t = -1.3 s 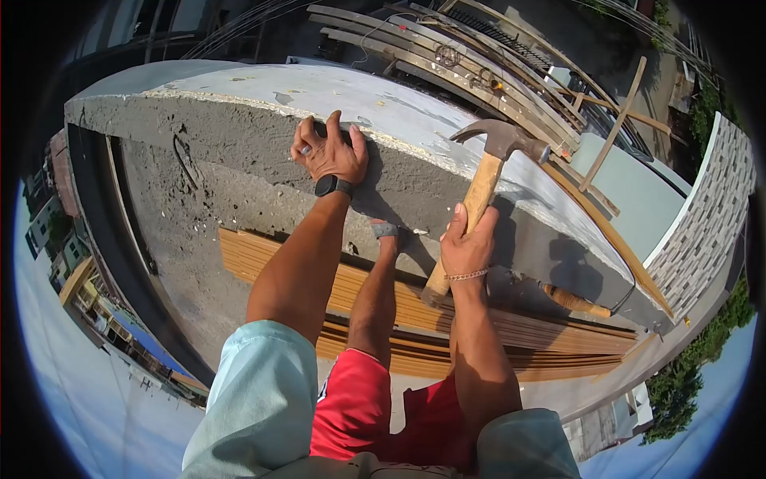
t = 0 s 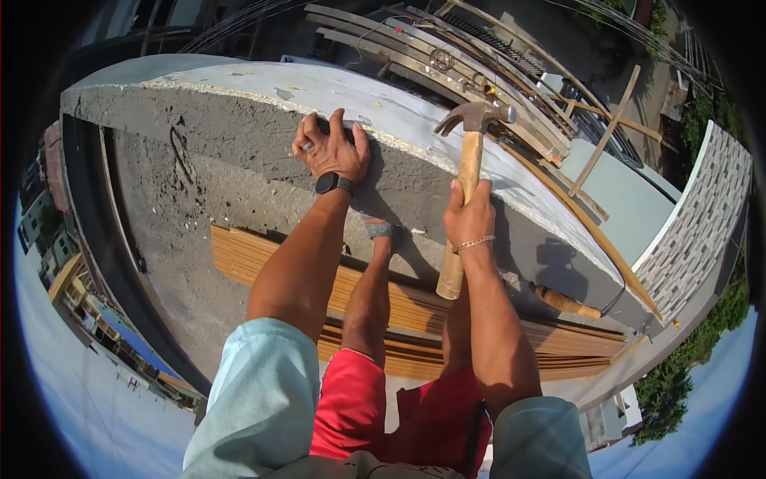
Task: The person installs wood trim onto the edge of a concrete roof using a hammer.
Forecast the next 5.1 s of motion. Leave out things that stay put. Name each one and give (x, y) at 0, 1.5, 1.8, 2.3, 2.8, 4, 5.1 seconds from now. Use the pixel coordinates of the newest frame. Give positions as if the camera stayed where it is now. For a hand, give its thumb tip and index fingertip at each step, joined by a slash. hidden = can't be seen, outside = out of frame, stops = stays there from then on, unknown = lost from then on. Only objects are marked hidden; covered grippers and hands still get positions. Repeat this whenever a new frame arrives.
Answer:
claw hammer with wooden handle: (467, 182) (563, 177) (533, 175) (531, 181) (529, 184) (529, 176) (539, 177)
right hand: (451, 185)/(465, 193) (556, 158)/(555, 174) (521, 172)/(529, 183) (521, 163)/(522, 175) (519, 167)/(522, 180) (522, 152)/(520, 166) (525, 167)/(531, 179)

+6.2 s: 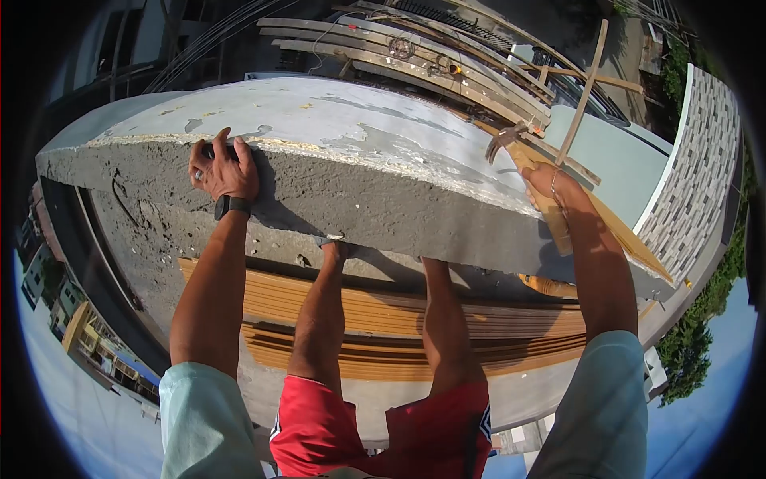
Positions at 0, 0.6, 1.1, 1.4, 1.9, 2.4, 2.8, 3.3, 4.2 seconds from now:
claw hammer with wooden handle: (535, 178) (554, 188) (533, 212) (531, 215) (530, 224) (509, 224) (518, 227) (483, 243) (459, 214)
left hand: (238, 137)/(224, 126) (238, 139)/(223, 128) (343, 146)/(314, 117) (356, 149)/(328, 123) (376, 170)/(339, 135) (411, 228)/(377, 193) (423, 249)/(398, 211) (496, 249)/(479, 240) (460, 225)/(444, 218)
right hand: (520, 168)/(527, 184) (543, 192)/(549, 199) (522, 218)/(531, 226) (512, 225)/(524, 231) (519, 231)/(532, 235) (500, 229)/(516, 230) (497, 234)/(512, 238) (468, 311)/(486, 284) (537, 250)/(549, 255)

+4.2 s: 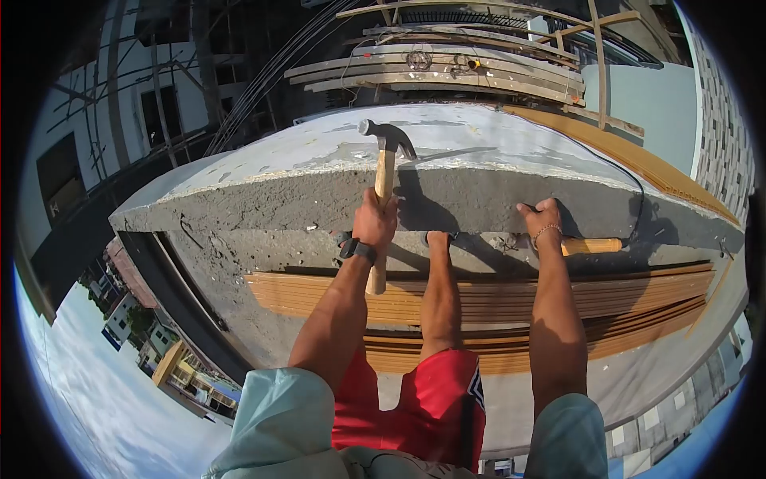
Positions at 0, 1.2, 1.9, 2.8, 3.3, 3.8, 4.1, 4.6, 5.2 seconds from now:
claw hammer with wooden handle: (384, 186) (369, 179) (395, 186) (426, 188) (413, 184) (427, 183) (441, 196) (434, 187) (443, 184)
left hand: (387, 195)/(371, 192) (388, 192)/(370, 190) (402, 197)/(385, 195) (441, 200)/(422, 201) (430, 194)/(410, 194) (442, 194)/(424, 194) (453, 208)/(435, 208) (448, 198)/(430, 199) (453, 197)/(434, 194)

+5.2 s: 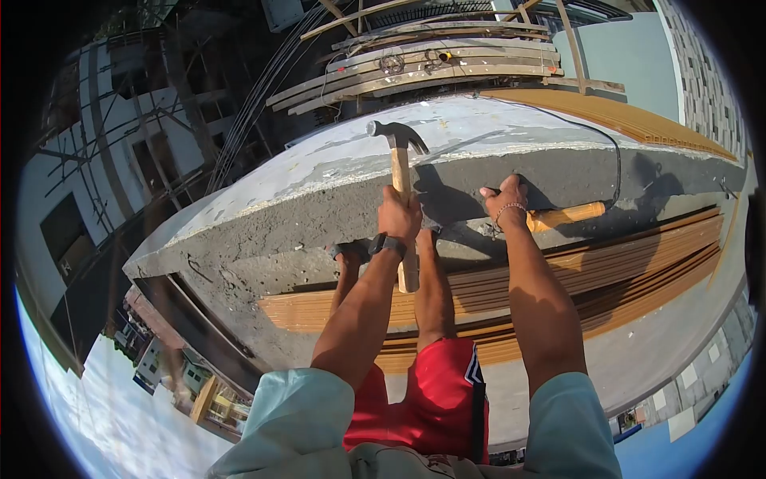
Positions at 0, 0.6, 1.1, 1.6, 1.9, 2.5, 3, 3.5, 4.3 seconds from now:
claw hammer with wooden handle: (401, 186) (431, 175) (424, 175) (445, 175) (443, 179) (440, 195) (434, 181) (428, 173) (466, 184)
left hand: (412, 196)/(394, 196) (449, 183)/(429, 184) (450, 185)/(432, 187) (466, 188)/(446, 189) (465, 190)/(445, 191) (453, 204)/(435, 204) (447, 186)/(428, 186) (445, 182)/(428, 186) (478, 193)/(460, 192)
right hand: (483, 189)/(506, 184) (484, 194)/(508, 187) (483, 191)/(504, 184) (483, 193)/(505, 186) (481, 195)/(504, 187) (482, 194)/(503, 185) (483, 192)/(507, 183) (502, 186)/(520, 177) (532, 188)/(554, 177)

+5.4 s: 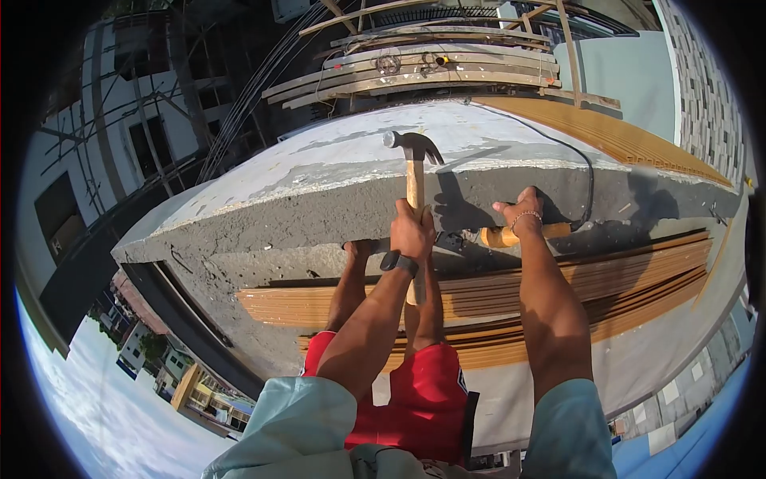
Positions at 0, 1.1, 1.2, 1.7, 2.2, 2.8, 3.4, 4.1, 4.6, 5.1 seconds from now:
claw hammer with wooden handle: (415, 198) (397, 178) (403, 184) (401, 173) (399, 171) (391, 147) (400, 156) (407, 151) (410, 154) (403, 147)
left hand: (428, 208)/(410, 208) (415, 186)/(397, 187) (406, 185)/(388, 187) (407, 185)/(391, 180) (405, 180)/(389, 175) (396, 162)/(384, 156) (399, 164)/(389, 154) (403, 160)/(396, 146) stops

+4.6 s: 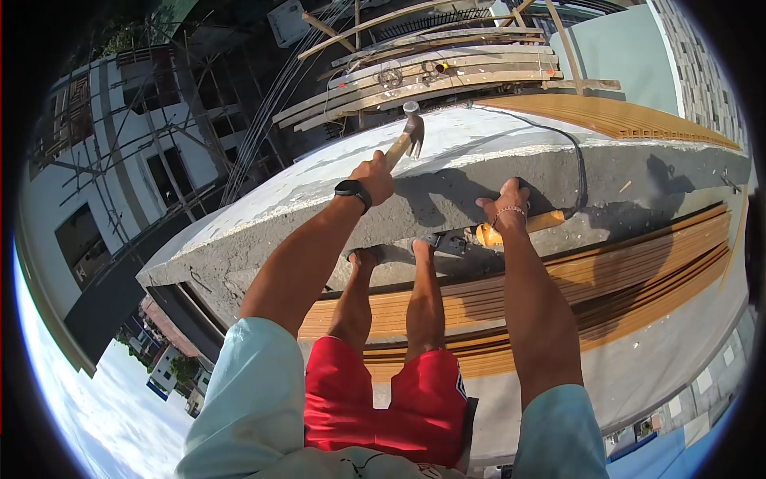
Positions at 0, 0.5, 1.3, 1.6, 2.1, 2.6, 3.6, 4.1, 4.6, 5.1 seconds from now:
claw hammer with wooden handle: (388, 162) (381, 156) (393, 161) (393, 179) (397, 186) (396, 189) (392, 179) (403, 181) (441, 188) (455, 199)
left hand: (386, 170)/(376, 159) (382, 167)/(373, 158) (397, 178)/(383, 171) (394, 193)/(380, 185) (400, 200)/(387, 193) (399, 204)/(385, 197) (401, 194)/(386, 190) (419, 195)/(403, 182) (450, 205)/(441, 191) (369, 231)/(337, 181)
right hand: (480, 203)/(506, 189) (479, 202)/(506, 187) (481, 203)/(506, 188) (479, 204)/(506, 191) (481, 201)/(507, 188) (480, 200)/(505, 188) (486, 203)/(512, 191) (403, 243)/(435, 207) (428, 220)/(441, 209) (445, 200)/(449, 216)

